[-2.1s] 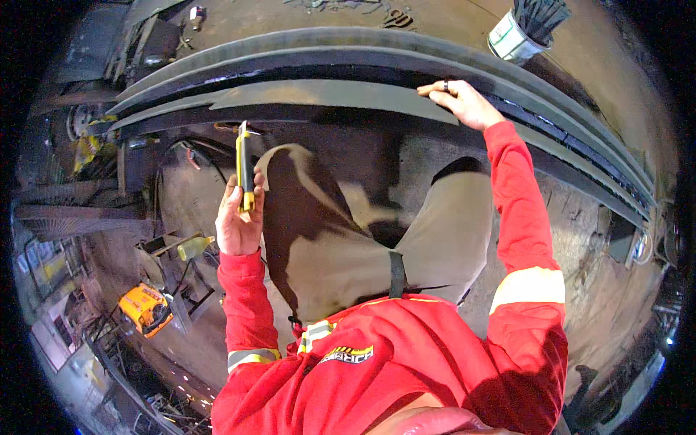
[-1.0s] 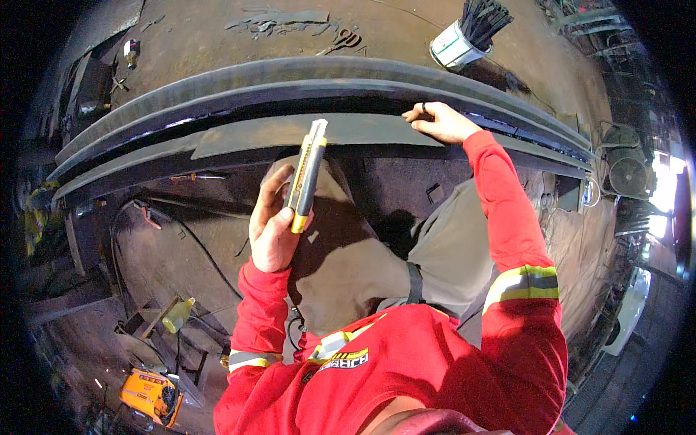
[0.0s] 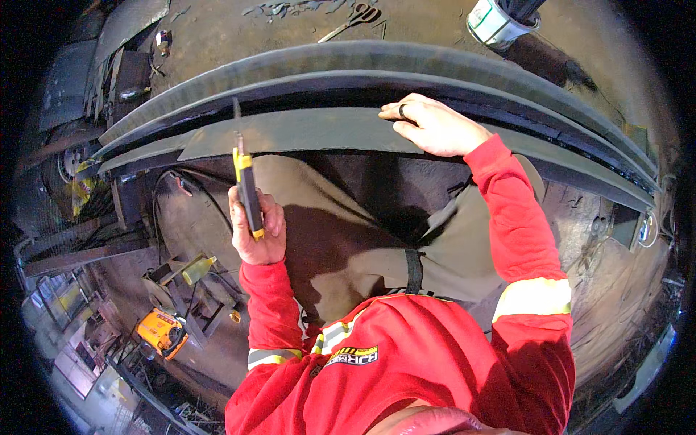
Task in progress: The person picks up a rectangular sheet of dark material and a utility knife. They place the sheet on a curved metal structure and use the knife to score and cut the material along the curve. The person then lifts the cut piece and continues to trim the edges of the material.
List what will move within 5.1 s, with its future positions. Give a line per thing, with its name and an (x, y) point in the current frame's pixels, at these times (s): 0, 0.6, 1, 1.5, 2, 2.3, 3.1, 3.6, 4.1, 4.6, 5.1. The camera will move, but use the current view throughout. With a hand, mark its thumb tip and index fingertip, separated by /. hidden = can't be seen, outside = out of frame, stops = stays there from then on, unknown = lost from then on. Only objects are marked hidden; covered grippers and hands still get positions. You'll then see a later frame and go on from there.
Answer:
yellow and black utility knife: (247, 185) (231, 140) (298, 157) (351, 112) (361, 109) (356, 115) (290, 175) (340, 178) (356, 164) (351, 148) (347, 135)
dark gray rectangular sheet: (321, 129) (333, 137) (340, 136) (354, 139) (361, 137) (357, 142) (357, 148) (357, 151) (353, 149) (296, 156) (323, 141)
left hand: (229, 207)/(237, 180) (247, 199)/(264, 150) (283, 193)/(285, 148) (333, 134)/(347, 105) (346, 129)/(358, 102) (339, 132)/(349, 108) (279, 182)/(289, 147) (346, 190)/(343, 159) (357, 167)/(345, 143) (364, 129)/(353, 127) (353, 111)/(338, 106)
right hand: (397, 126)/(386, 114) (399, 142)/(387, 121) (400, 140)/(387, 121) (400, 143)/(388, 123) (400, 145)/(389, 122) (400, 176)/(388, 123) (397, 133)/(385, 119) (402, 160)/(387, 133) (400, 154)/(386, 125) (394, 144)/(381, 130) (389, 143)/(377, 129)

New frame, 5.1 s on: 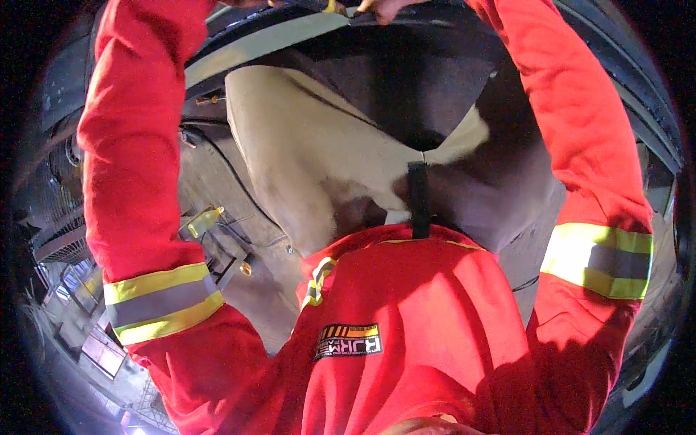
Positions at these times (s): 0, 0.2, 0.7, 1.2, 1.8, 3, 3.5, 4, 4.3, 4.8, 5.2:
yellow and black utility knife: (315, 4) outside (330, 2) (325, 3) hidden (334, 11) (330, 10) (326, 10) (324, 10) hidden hidden
dark gray rectangular sheet: (299, 32) (302, 24) (298, 28) (299, 29) (301, 30) (305, 30) (279, 33) (282, 36) (293, 34) (297, 21) (297, 22)
right hand: (380, 22)/(368, 16) (391, 21)/(376, 12) (394, 19)/(374, 10) (397, 16)/(374, 9) (397, 14)/(375, 10) (387, 26)/(368, 16) (365, 7)/(376, 8) (369, 13)/(381, 10) (389, 30)/(377, 22) outside outside

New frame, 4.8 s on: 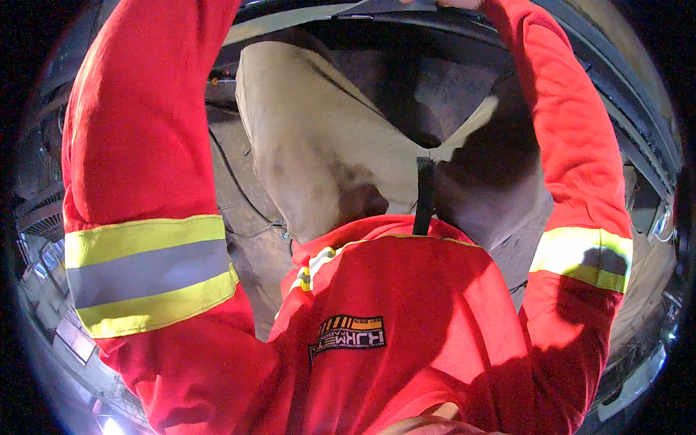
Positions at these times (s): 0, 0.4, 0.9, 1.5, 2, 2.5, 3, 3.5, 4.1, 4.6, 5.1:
yellow and black utility knife: hidden hidden hidden outside (136, 36) (190, 87) (178, 77) (176, 54) (104, 85) (229, 23) (381, 12)
dark gray rectangular sheet: (315, 13) (313, 14) (334, 9) (331, 18) (315, 18) (310, 27) (305, 5) outside outside outside outside
right hand: outside outside/(418, 3) (413, 2)/(422, 7) (415, 27)/(401, 17) (420, 38)/(391, 11) (410, 74)/(380, 53) (426, 38)/(390, 27) outside outside outside outside

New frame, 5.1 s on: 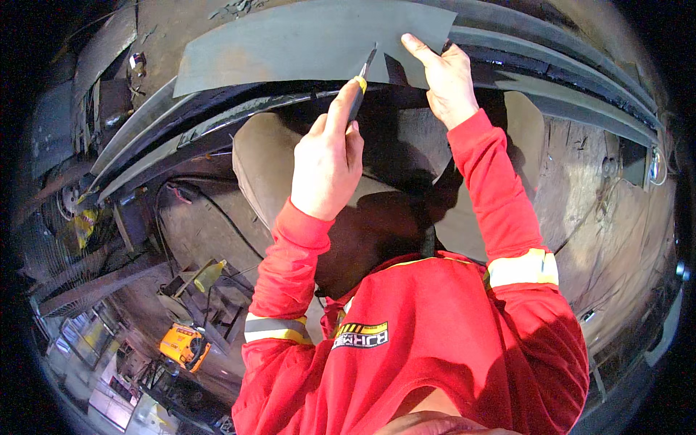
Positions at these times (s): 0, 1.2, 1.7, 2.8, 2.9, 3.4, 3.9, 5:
yellow and black utility knife: (357, 96) (394, 150) (393, 141) (394, 137) (393, 137) (391, 144) (388, 141) (303, 129)
dark gray rectangular sheet: (315, 43) (349, 92) (346, 91) (344, 92) (344, 92) (344, 88) (342, 88) (227, 40)
left hand: (352, 127)/(354, 85) (384, 185)/(393, 142) (380, 177)/(388, 139) (384, 172)/(391, 132) (384, 171)/(391, 131) (379, 178)/(388, 138) (375, 173)/(384, 131) (322, 144)/(306, 135)
right hand: (406, 39)/(407, 31) (426, 119)/(426, 113) (414, 112)/(417, 113) (411, 117)/(417, 107) (412, 117)/(417, 106) (417, 111)/(421, 102) (414, 111)/(415, 105) (361, 8)/outside

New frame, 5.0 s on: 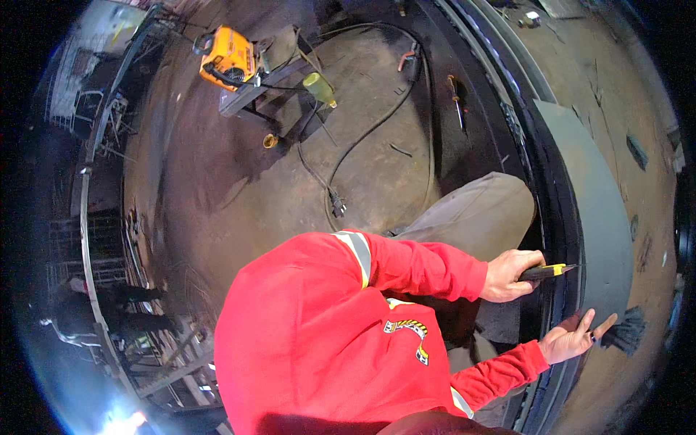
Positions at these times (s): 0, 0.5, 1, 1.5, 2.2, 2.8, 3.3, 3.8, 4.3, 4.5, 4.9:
yellow and black utility knife: (543, 272) (552, 256) (554, 269) (533, 267) (527, 258) (527, 255) (528, 240) (509, 235) (615, 321) (604, 378) (584, 393)
dark gray rectangular sheet: (598, 207) (591, 215) (591, 221) (566, 196) (581, 225) (582, 233) (583, 241) (593, 276) (568, 385) (546, 422) (538, 408)
left hand: (532, 285)/(538, 273) (544, 272)/(547, 262) (538, 282)/(546, 271) (520, 276)/(525, 263) (514, 273)/(521, 265) (516, 268)/(521, 259) (516, 260)/(522, 252) (498, 255)/(507, 250) (602, 328)/(606, 324) (596, 378)/(608, 381) (571, 401)/(585, 391)
right hand: (594, 311)/(612, 313) (573, 298)/(599, 302) (568, 303)/(596, 307) (558, 281)/(587, 280) (560, 274)/(591, 279) (557, 269)/(588, 275) (568, 277)/(598, 275) (575, 325)/(589, 325) (516, 421)/(527, 427) outside outside

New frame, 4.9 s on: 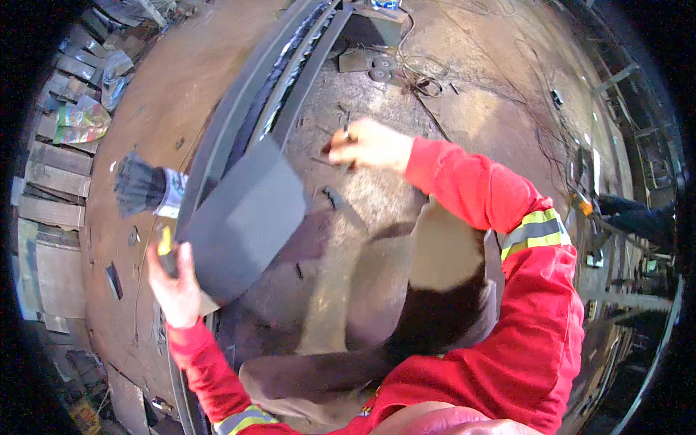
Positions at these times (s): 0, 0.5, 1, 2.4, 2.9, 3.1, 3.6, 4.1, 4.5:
yellow and black utility knife: (166, 250) (277, 19) outside (392, 20) (374, 23) (380, 25) (371, 25) (379, 26) (379, 27)
dark gray rectangular sheet: (241, 223) (327, 43) (377, 7) (360, 2) (356, 9) (359, 10) stops
dark metal square ruler: hidden (379, 15) (404, 27) (396, 23) stops
left hand: (184, 243)/(168, 236) (290, 21)/(275, 22) outside (384, 21)/(383, 15) (382, 27)/(377, 19) (386, 29)/(382, 20) (385, 28)/(378, 23) (391, 28)/(385, 24) (390, 29)/(383, 23)
right hand: (341, 151)/(335, 148) (386, 19)/(389, 18) (405, 20)/(405, 25) (397, 27)/(401, 29) (398, 30)/(392, 16) stops

